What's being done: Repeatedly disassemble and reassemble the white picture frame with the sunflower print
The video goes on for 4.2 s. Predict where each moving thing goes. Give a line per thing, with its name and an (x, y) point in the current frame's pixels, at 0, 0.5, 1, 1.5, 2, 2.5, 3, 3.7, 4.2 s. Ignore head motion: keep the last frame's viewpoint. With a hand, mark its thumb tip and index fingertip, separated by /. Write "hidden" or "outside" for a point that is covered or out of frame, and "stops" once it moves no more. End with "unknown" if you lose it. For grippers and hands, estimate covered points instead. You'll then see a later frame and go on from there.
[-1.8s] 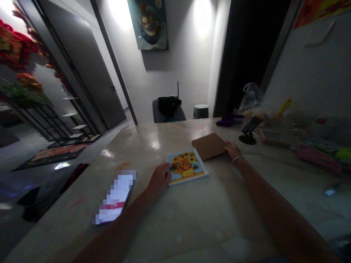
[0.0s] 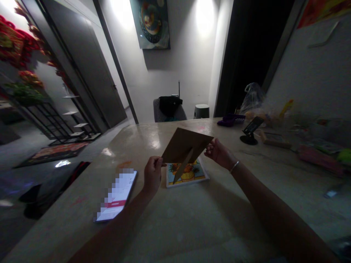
white picture frame with sunflower print: (186, 172) (186, 172) (186, 172) (186, 172) (186, 172) (186, 172) (190, 181) (190, 181) (191, 191)
brown backing board with stand: (186, 146) (183, 149) (187, 158) (187, 164) (186, 164) (185, 166) (186, 166) (186, 166) (188, 175)
left hand: (161, 159)/(162, 161) (167, 162)/(166, 165) (166, 162)/(167, 166) (166, 165)/(168, 165) (167, 169)/(170, 166) (168, 171)/(170, 166) (168, 170)/(173, 164) (166, 172)/(174, 166) (174, 170)/(177, 162)
right hand: (213, 138)/(208, 145) (195, 158)/(195, 158) (201, 161)/(199, 156) (201, 164)/(199, 156) (200, 165)/(198, 157) (201, 168)/(199, 163) (202, 169)/(200, 161) (202, 162)/(200, 161) (201, 165)/(196, 158)

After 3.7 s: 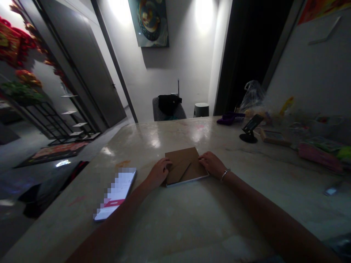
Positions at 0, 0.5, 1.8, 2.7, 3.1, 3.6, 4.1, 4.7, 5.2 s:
white picture frame with sunflower print: (186, 180) (188, 190) (186, 185) (183, 187) (184, 186) (183, 181) (174, 174) (185, 165) (190, 166)
brown backing board with stand: (185, 165) (187, 173) (186, 169) (186, 169) (184, 169) (184, 163) (178, 162) hidden hidden
left hand: (164, 171)/(173, 165) (172, 169)/(175, 161) (168, 170)/(169, 163) (170, 171)/(169, 153) (164, 166)/(164, 154) (166, 166)/(164, 157) (162, 159)/(162, 150) (187, 179)/(186, 162) (185, 179)/(187, 167)
right hand: (201, 161)/(199, 159) (200, 164)/(195, 157) (203, 162)/(199, 155) (200, 164)/(198, 147) (194, 168)/(189, 160) (197, 160)/(197, 150) (191, 168)/(188, 161) (195, 158)/(181, 160) (209, 151)/(189, 161)

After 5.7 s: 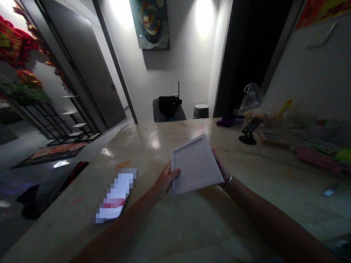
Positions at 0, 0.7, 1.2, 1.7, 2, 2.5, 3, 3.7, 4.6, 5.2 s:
white picture frame with sunflower print: (194, 165) (187, 167) (187, 171) (187, 171) (187, 171) (187, 171) (186, 170) (187, 171) (186, 170) (188, 162)
left hand: (180, 168)/(179, 160) (167, 164)/(166, 156) (169, 167)/(171, 161) (168, 167)/(171, 161) (167, 167)/(169, 157) (168, 167)/(169, 154) (167, 160)/(170, 170) (167, 159)/(168, 176) (170, 170)/(172, 167) (175, 172)/(175, 167)
right hand: (210, 150)/(194, 156) (200, 161)/(198, 160) (201, 165)/(202, 164) (200, 165)/(202, 167) (201, 164)/(200, 159) (203, 163)/(201, 154) (202, 155)/(205, 167) (204, 154)/(207, 171) (202, 161)/(201, 161) (207, 151)/(207, 148)

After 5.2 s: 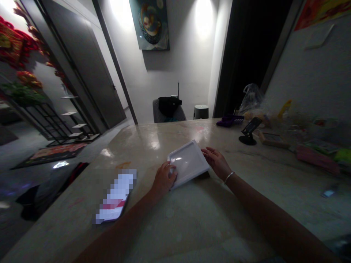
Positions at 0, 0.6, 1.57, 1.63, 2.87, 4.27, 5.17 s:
white picture frame with sunflower print: (188, 163) (190, 159) (178, 154) (180, 154) (188, 184) (188, 185) (186, 187)
brown backing board with stand: (203, 176) (206, 172) (182, 153) (184, 153) (187, 168) (186, 171) (185, 171)
left hand: (175, 172)/(175, 168) (181, 174)/(183, 165) (182, 171)/(184, 176) (184, 172)/(186, 176) (173, 166)/(170, 159) (170, 171)/(171, 164) (168, 170)/(172, 163)
right hand: (207, 152)/(207, 149) (202, 160)/(195, 154) (203, 154)/(202, 155) (200, 157)/(200, 157) (203, 158)/(199, 155) (198, 167)/(198, 158) (193, 175)/(188, 165)

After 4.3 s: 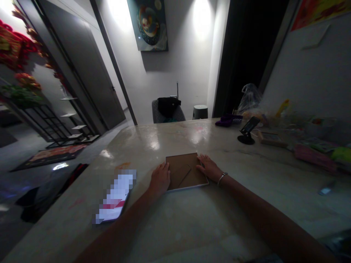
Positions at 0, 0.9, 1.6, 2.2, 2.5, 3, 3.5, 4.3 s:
brown backing board with stand: (185, 171) (184, 171) (190, 174) (186, 180) (186, 179) (186, 179) (185, 178) (193, 169)
left hand: (169, 171)/(170, 164) (167, 170)/(170, 163) (166, 161)/(172, 163) (170, 164)/(175, 163) (170, 165)/(173, 163) (169, 163)/(171, 160) (170, 163)/(173, 160) (179, 176)/(183, 166)
right hand: (197, 167)/(196, 158) (192, 174)/(186, 164) (194, 172)/(184, 161) (190, 173)/(184, 169) (189, 168)/(186, 167) (187, 173)/(184, 170) (189, 167)/(186, 167) (198, 157)/(195, 159)

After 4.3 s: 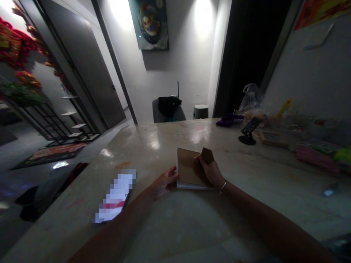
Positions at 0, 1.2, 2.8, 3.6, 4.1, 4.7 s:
white picture frame with sunflower print: (193, 186) (191, 197) (184, 177) (182, 174) stops
brown backing board with stand: (194, 169) (189, 177) hidden (216, 149) stops
left hand: (181, 176)/(185, 166) (175, 167)/(169, 155) (165, 163)/(162, 157) (166, 168)/(166, 159) (167, 168)/(166, 161) (169, 170)/(165, 164)
right hand: (200, 157)/(196, 159) (193, 165)/(189, 165) unknown

